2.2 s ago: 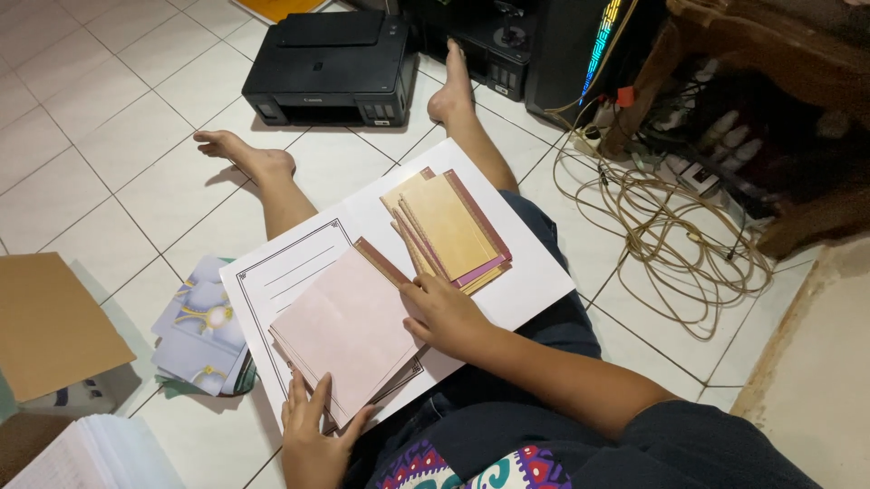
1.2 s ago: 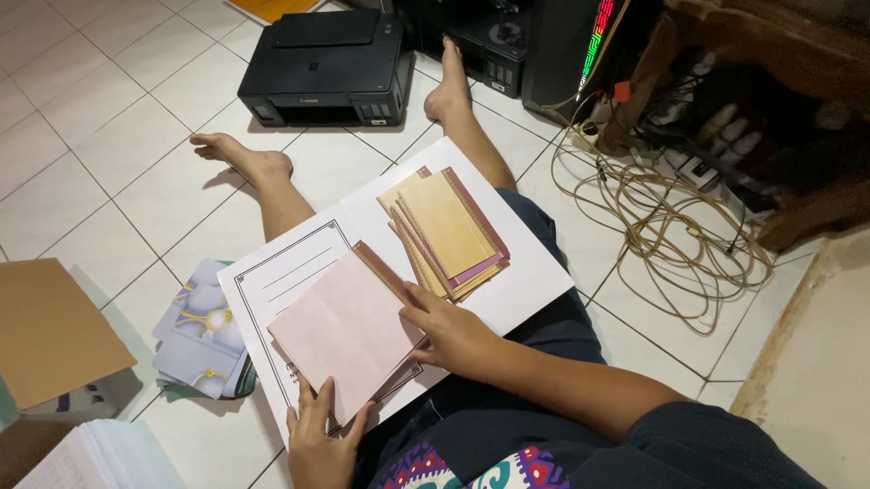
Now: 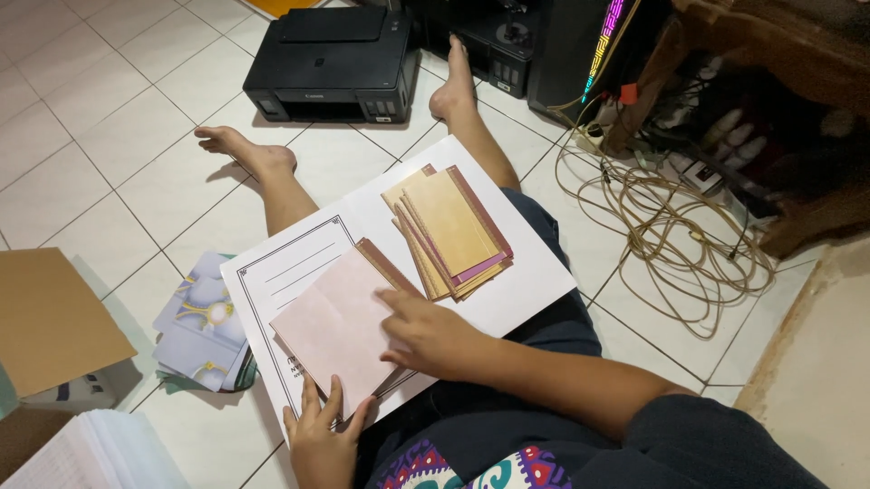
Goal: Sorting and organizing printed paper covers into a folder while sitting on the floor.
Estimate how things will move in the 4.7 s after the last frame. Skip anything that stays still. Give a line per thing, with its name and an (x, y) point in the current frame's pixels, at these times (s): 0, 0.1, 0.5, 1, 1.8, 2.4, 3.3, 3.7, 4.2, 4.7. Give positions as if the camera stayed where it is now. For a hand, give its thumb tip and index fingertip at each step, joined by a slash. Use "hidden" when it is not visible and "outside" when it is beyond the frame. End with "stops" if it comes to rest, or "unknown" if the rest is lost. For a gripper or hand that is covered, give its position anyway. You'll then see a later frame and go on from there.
left hand: (373, 405)/(338, 384) (372, 406)/(338, 386) (341, 373)/(304, 355) (343, 368)/(318, 338) (334, 363)/(309, 335) (368, 349)/(341, 315) (359, 316)/(326, 291) (355, 323)/(326, 295) stops
right hand: (385, 359)/(396, 337) (378, 359)/(372, 342) (376, 352)/(355, 315) (341, 321)/(315, 292) (364, 343)/(356, 299) (372, 334)/(365, 291) (361, 319)/(363, 276) (363, 320)/(358, 278) (457, 269)/(489, 229) (458, 268)/(485, 231)

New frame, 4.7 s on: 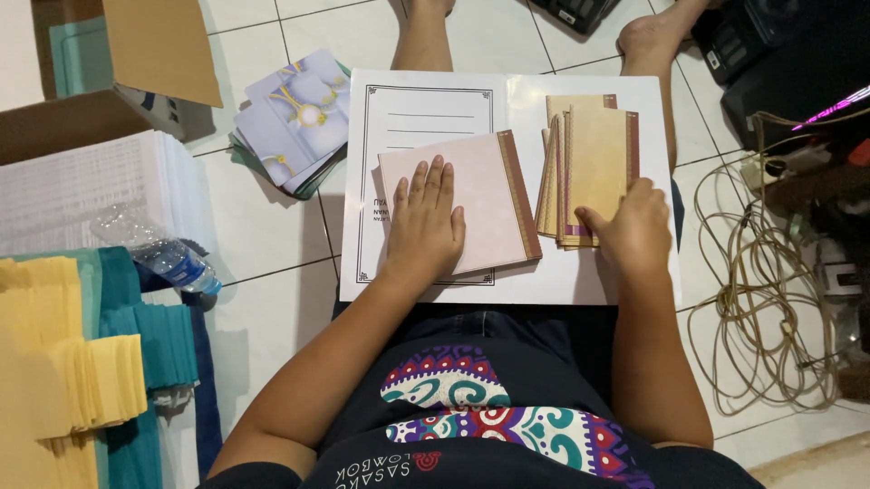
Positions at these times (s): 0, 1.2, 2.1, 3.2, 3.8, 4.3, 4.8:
folded paper cover with pink inside: (601, 168) (456, 205) (460, 203) (460, 193) (456, 201) (464, 204) (463, 202)
yellow and purple paper cover with pink inside: hidden (608, 173) (608, 173) (608, 173) (608, 173) (603, 177) (577, 195)
left hand: (460, 211)/(448, 168) (416, 216)/(405, 219) (480, 280)/(444, 203) (479, 265)/(443, 196) (463, 196)/(458, 154) stops
right hand: (580, 214)/(631, 194) (481, 251)/(487, 209) (479, 280)/(491, 207) (475, 233)/(473, 188) (525, 220)/(517, 203) (555, 228)/(599, 191) (563, 257)/(572, 199)

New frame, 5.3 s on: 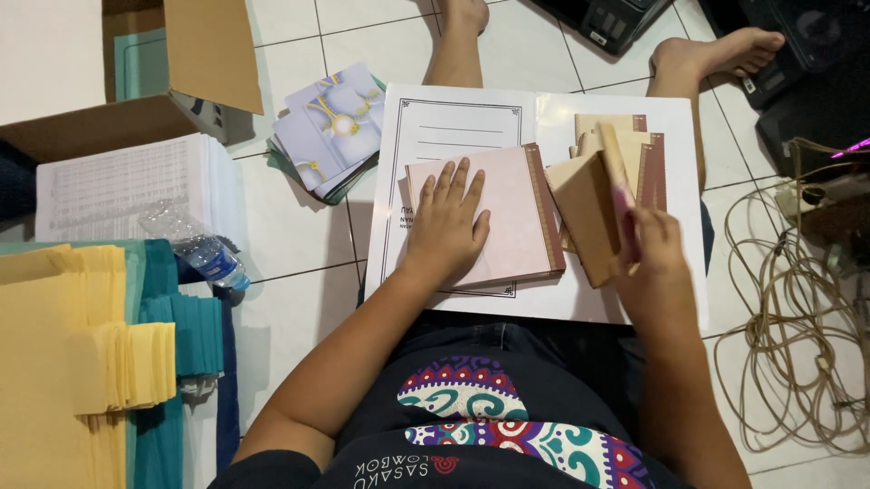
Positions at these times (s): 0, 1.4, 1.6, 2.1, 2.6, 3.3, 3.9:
folded paper cover with pink inside: (485, 217) (449, 203) hidden hidden hidden hidden hidden
yellow and purple paper cover with pink inside: (612, 197) (519, 207) (510, 203) (488, 215) stops
left hand: (486, 214)/(484, 175) (545, 294)/(495, 175) (469, 231)/(474, 211) (477, 290)/(446, 216) (471, 291)/(443, 222) (477, 286)/(441, 220) (476, 218)/(469, 177)
right hand: (627, 259)/(633, 204) (515, 281)/(518, 265) (550, 233)/(558, 223) (550, 225)/(556, 209) (510, 264)/(539, 224) (501, 280)/(531, 216) (490, 276)/(516, 225)

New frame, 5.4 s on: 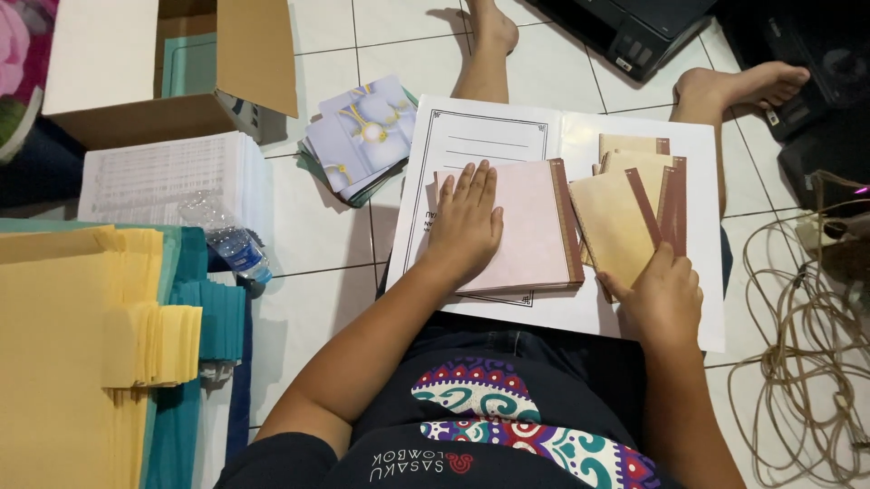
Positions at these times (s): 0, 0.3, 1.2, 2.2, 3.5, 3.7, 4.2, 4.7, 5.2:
folded paper cover with pink inside: (620, 232) (611, 234) (506, 204) (505, 222) stops
left hand: (499, 210)/(493, 174) (502, 218)/(504, 198) (462, 219)/(453, 216) (475, 297)/(456, 234) (482, 263)/(461, 238) (510, 224)/(501, 187) (508, 247)/(513, 204) (515, 220)/(511, 179) (514, 221)/(510, 182)
right hand: (599, 279)/(663, 247) (622, 273)/(648, 249) (554, 255)/(577, 211) (554, 265)/(563, 240) (522, 237)/(533, 199) (524, 233)/(534, 195) (525, 237)/(534, 196) (528, 231)/(532, 192) (595, 268)/(660, 232)

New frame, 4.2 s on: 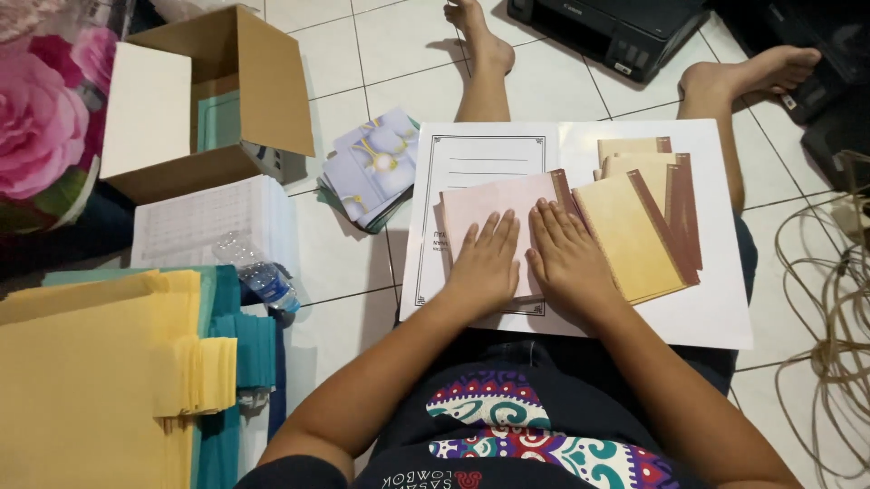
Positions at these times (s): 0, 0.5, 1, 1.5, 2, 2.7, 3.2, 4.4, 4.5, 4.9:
folded paper cover with pink inside: (510, 238) (507, 236) (513, 236) (466, 224) hidden hidden hidden hidden hidden hidden
folded paper cover with pink inside: (635, 235) (635, 235) (629, 229) (550, 209) (509, 243) stops
left hand: (514, 264)/(515, 222) (519, 237)/(511, 199) (517, 239)/(510, 201) (526, 245)/(523, 242) (464, 249)/(452, 240) (470, 249)/(446, 201) (485, 252)/(478, 215) (510, 224)/(492, 189) (520, 249)/(496, 207) (518, 258)/(495, 213)
right hand: (529, 253)/(534, 213) (531, 247)/(531, 209) (606, 278)/(668, 236) (538, 273)/(539, 263) (520, 327)/(517, 257) (531, 310)/(527, 252) (481, 229)/(478, 194) (526, 227)/(543, 192) (526, 225)/(542, 189) (615, 256)/(643, 220)

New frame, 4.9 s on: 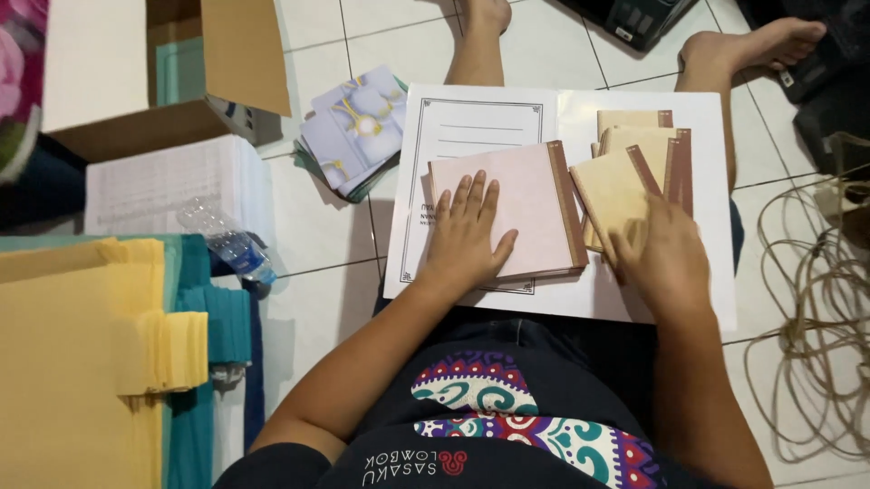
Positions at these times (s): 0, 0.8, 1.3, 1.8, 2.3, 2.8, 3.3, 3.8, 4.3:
folded paper cover with pink inside: (506, 212) (454, 189) hidden hidden hidden hidden hidden hidden hidden
folded paper cover with pink inside: (623, 208) (537, 198) (506, 220) (507, 214) (502, 221) (509, 213) stops
left hand: (515, 234)/(493, 186) (520, 234)/(504, 240) (462, 220)/(452, 235) (465, 213)/(453, 224) (487, 229)/(480, 194) (491, 219)/(486, 183) (510, 203)/(502, 164) (494, 240)/(490, 200) (494, 239)/(492, 197)
right hand: (613, 235)/(646, 199) (519, 250)/(513, 246) (536, 248)/(534, 218) (530, 249)/(535, 216) (528, 255)/(526, 218) (518, 216)/(528, 179) (525, 223)/(539, 185) (508, 217)/(504, 176) (543, 237)/(561, 196)

